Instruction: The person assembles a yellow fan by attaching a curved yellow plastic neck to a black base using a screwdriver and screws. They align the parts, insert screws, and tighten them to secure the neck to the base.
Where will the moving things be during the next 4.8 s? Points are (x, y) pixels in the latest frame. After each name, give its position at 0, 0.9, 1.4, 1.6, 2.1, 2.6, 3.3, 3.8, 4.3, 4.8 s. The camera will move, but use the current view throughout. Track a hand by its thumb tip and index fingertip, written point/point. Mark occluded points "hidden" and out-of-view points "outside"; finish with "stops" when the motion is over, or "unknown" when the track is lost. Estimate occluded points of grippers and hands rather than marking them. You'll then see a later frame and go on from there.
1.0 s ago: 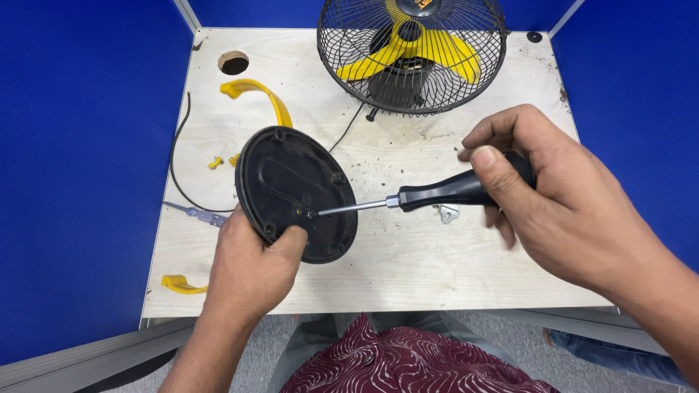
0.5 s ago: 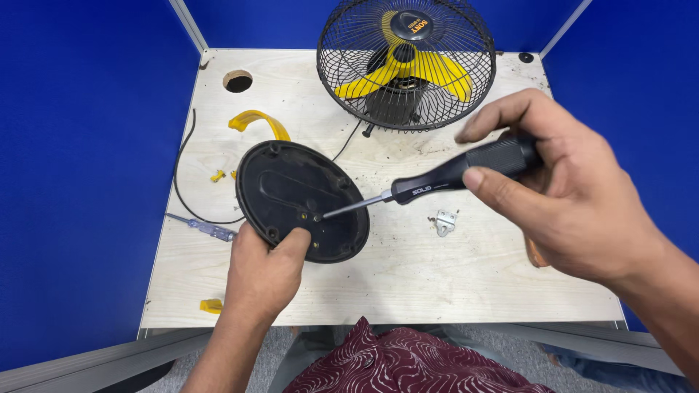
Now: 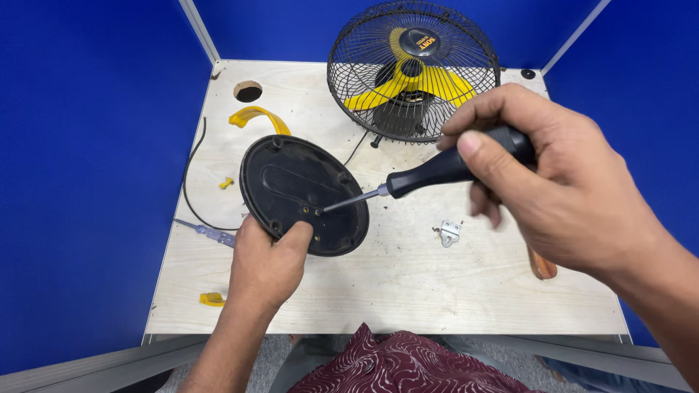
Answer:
black oval fan base: (304, 195) (318, 195) (316, 196) (320, 194) (309, 175) (285, 165) (273, 145) (265, 144) (298, 156) (307, 153)
curved yellow plastic neck: (275, 120) (284, 121) (286, 120) (288, 119) (281, 99) (258, 88) (244, 62) (234, 72) (271, 71) (287, 55)
black-handled screwdriver: (426, 175) (439, 176) (432, 182) (436, 182) (424, 159) (408, 155) (455, 203) (398, 216) (383, 211) hidden
small silver screw: (319, 212) (331, 212) (327, 211) (329, 210) (320, 192) (298, 183) (291, 162) (285, 160) (313, 171) hidden
left hand: (303, 224)/(305, 222) (318, 223)/(310, 213) (314, 222)/(307, 212) (316, 220)/(308, 211) (304, 202)/(301, 196) (281, 194)/(286, 192) (272, 177)/(280, 176) (266, 176)/(273, 171) (293, 186)/(298, 175) (307, 187)/(310, 177)
right hand: (472, 155)/(455, 129) (488, 165)/(477, 152) (478, 177)/(459, 142) (477, 148)/(463, 153) (479, 162)/(455, 123) (445, 140)/(432, 110) (478, 152)/(477, 156) (403, 230)/(407, 210) (383, 214)/(393, 200) (322, 171)/(333, 171)

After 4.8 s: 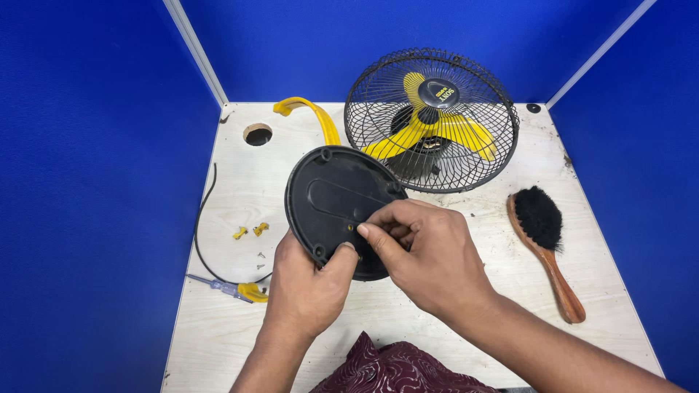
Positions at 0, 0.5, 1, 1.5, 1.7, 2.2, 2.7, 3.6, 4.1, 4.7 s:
black oval fan base: (344, 211) (359, 204) (355, 202) (355, 199) (335, 192) (294, 201) (306, 192) (333, 177) (326, 166) (319, 156)
curved yellow plastic neck: (323, 118) (344, 115) (340, 114) (333, 114) (305, 118) (258, 147) (269, 133) (326, 299) (296, 73) (297, 58)
small silver screw: hidden hidden hidden (403, 203) (478, 216) hidden hidden hidden hidden hidden
silver metal bracket: (477, 278) (477, 278) (477, 278) (477, 278) (477, 278) (464, 270) (481, 261) (454, 245) (458, 236) (458, 230)
left hand: (347, 246)/(347, 234) (362, 239)/(361, 232) (361, 237)/(359, 230) (353, 230)/(357, 225) (332, 223)/(334, 213) (299, 230)/(298, 221) (307, 227)/(300, 209) (342, 250)/(348, 195) (335, 234)/(351, 211) (335, 226)/(350, 203)
right hand: (364, 232)/(371, 228) (381, 228)/(389, 224) (384, 233)/(384, 220) (418, 218)/(413, 205) (495, 195)/(491, 203) (471, 281)/(489, 267) (488, 257)/(481, 253) (420, 198)/(432, 237) (422, 187)/(428, 226) (422, 181)/(428, 220)

